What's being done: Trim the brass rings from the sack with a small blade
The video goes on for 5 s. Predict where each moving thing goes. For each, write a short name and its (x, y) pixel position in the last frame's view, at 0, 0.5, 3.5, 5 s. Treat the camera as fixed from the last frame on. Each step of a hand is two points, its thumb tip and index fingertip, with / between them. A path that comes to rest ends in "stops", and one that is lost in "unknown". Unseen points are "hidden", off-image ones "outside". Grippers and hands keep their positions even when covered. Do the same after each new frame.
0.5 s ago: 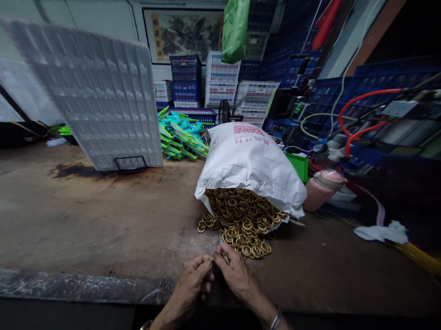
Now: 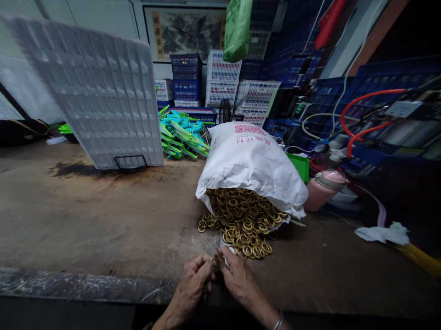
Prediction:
small blade with white handle: (223, 259) (220, 265) (262, 258) (238, 249)
brass ring: hidden hidden (246, 259) (225, 258)
left hand: (214, 259)/(214, 271) (214, 263)/(210, 277) (221, 281)/(222, 271) (225, 258)/(222, 266)
right hand: (220, 260)/(217, 263) (228, 278)/(214, 266) (248, 255)/(247, 262) (226, 250)/(227, 259)

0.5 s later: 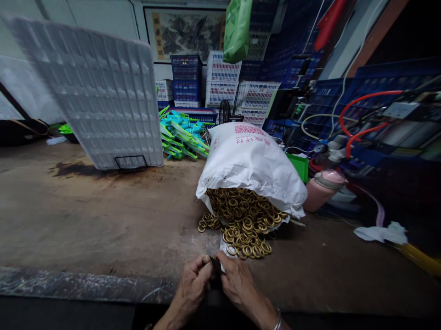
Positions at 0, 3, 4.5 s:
small blade with white handle: (220, 265) (262, 257) (238, 249)
brass ring: hidden (245, 259) (225, 258)
left hand: (214, 262)/(210, 276) (221, 280)/(222, 270) (225, 257)/(222, 266)
right hand: (228, 277)/(214, 265) (248, 255)/(247, 261) (226, 249)/(227, 258)

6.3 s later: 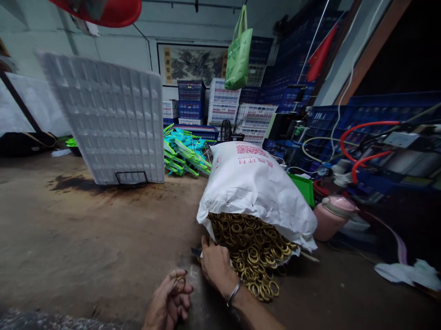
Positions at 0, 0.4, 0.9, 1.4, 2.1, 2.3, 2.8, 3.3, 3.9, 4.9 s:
small blade with white handle: (198, 253) (200, 269) (267, 289) (273, 293) (238, 286) (249, 292) (254, 276) (262, 274) (248, 276) (233, 288)
brass ring: (180, 283) (173, 276) hidden hidden hidden hidden hidden hidden hidden hidden
brass ring: hidden hidden hidden hidden hidden hidden hidden (251, 275) (238, 278) (221, 283)
left hand: (182, 276)/(183, 274) (174, 272)/(176, 275) (175, 271)/(175, 279) (187, 262)/(184, 253) (197, 266)/(193, 263) (192, 271)/(190, 274) (220, 309)/(219, 319) (231, 305)/(228, 310) (233, 290)/(245, 285) (222, 294)/(225, 298)
right hand: (208, 254)/(204, 239) (210, 271)/(205, 252) (271, 293)/(260, 264) (278, 296)/(270, 268) (245, 291)/(239, 264) (256, 294)/(244, 272) (254, 278)/(250, 261) (254, 272)/(254, 276) (236, 280)/(241, 284) (220, 283)/(221, 298)

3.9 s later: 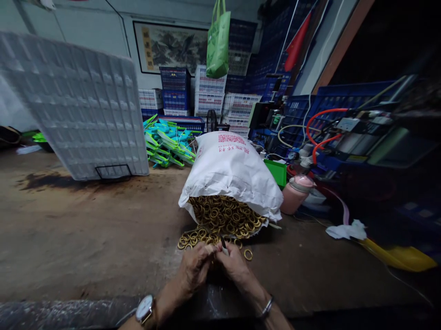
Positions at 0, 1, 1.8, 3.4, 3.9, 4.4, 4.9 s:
small blade with white handle: (224, 247) (210, 257) (208, 259) (203, 258) (202, 262) (203, 262) (199, 268)
brass ring: (215, 248) (200, 254) (198, 260) (188, 264) (190, 270) (190, 270) (187, 269)
left hand: (210, 258)/(220, 253) (201, 262)/(203, 265) (198, 261)/(197, 267) (185, 260)/(188, 270) (190, 266)/(189, 271) (189, 265)/(187, 273) unknown
right hand: (214, 250)/(218, 254) (199, 254)/(201, 266) (198, 253)/(199, 266) (192, 256)/(191, 271) (192, 258)/(193, 272) (192, 257)/(198, 271) (185, 266)/(185, 272)

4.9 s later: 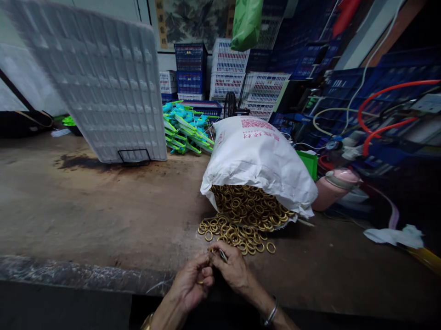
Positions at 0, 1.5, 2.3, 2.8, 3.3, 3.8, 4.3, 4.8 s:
small blade with white handle: (223, 256) (214, 264) (216, 254) (204, 237) (209, 237) (223, 241) (223, 243) (215, 256)
brass ring: (210, 255) (207, 258) (207, 269) hidden hidden hidden hidden hidden
handful of brass rings: hidden hidden (197, 295) (194, 282) hidden hidden hidden hidden
right hand: (208, 252)/(208, 257) (227, 270)/(214, 260) (227, 262)/(216, 255) (213, 241)/(208, 230) (215, 243)/(208, 235) (209, 245)/(210, 252) (212, 243)/(214, 252) (220, 262)/(209, 258)

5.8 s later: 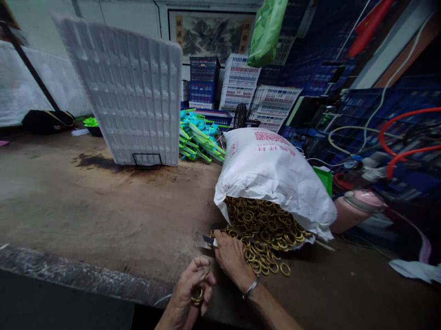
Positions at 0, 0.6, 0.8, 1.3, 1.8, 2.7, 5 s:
small blade with white handle: (211, 241) (211, 244) (221, 244) (246, 254) (242, 273) (230, 278) hidden
handful of brass rings: (197, 295) (197, 286) (200, 282) hidden hidden hidden hidden
left hand: (207, 268)/(208, 265) (205, 260)/(203, 269) (208, 258)/(207, 255) (225, 273)/(234, 266) (231, 275)/(231, 285) (227, 272)/(221, 280) unknown
right hand: (220, 245)/(215, 239) (224, 247)/(216, 243) (226, 248)/(218, 244) (234, 266)/(234, 269) (230, 267)/(236, 282) (237, 286)/(225, 279) unknown

